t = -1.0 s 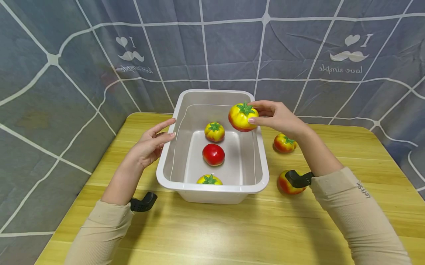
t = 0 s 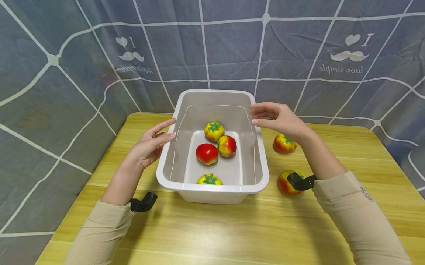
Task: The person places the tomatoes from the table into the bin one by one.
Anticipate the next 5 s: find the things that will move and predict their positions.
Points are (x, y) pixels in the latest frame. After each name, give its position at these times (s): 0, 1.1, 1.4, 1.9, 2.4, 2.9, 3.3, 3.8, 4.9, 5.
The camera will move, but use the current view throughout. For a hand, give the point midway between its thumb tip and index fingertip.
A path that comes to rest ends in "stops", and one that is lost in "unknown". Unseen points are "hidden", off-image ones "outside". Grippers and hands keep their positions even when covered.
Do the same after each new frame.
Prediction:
red and yellow tomato: (290, 183) (290, 183) (290, 183) (290, 183) (292, 181) (291, 181) (289, 180) (289, 167) (275, 129) (274, 129)
right hand: (251, 115) (296, 147) (298, 159) (299, 173) (298, 180) (295, 180) (291, 178) (292, 165) (279, 127) (277, 126)

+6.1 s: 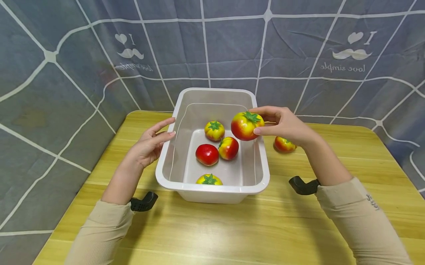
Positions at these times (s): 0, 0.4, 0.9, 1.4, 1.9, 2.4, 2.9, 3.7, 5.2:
red and yellow tomato: (248, 126) (246, 126) (237, 138) (234, 167) stops
right hand: (250, 122) (249, 122) (249, 123) (255, 121) (272, 128) (295, 134) (298, 140) (291, 143) (283, 138)

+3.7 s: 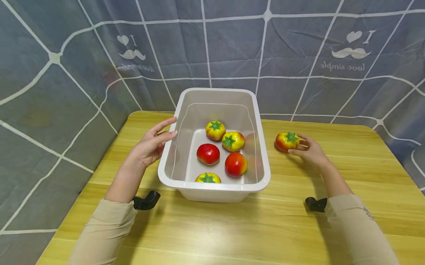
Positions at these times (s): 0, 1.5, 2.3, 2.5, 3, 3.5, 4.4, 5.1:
red and yellow tomato: (288, 142) (282, 140) (278, 121) (278, 116) (277, 107) (271, 97) (240, 85) (219, 87)
right hand: (292, 142) (284, 137) (280, 119) (279, 114) (279, 104) (272, 95) (241, 82) (220, 83)

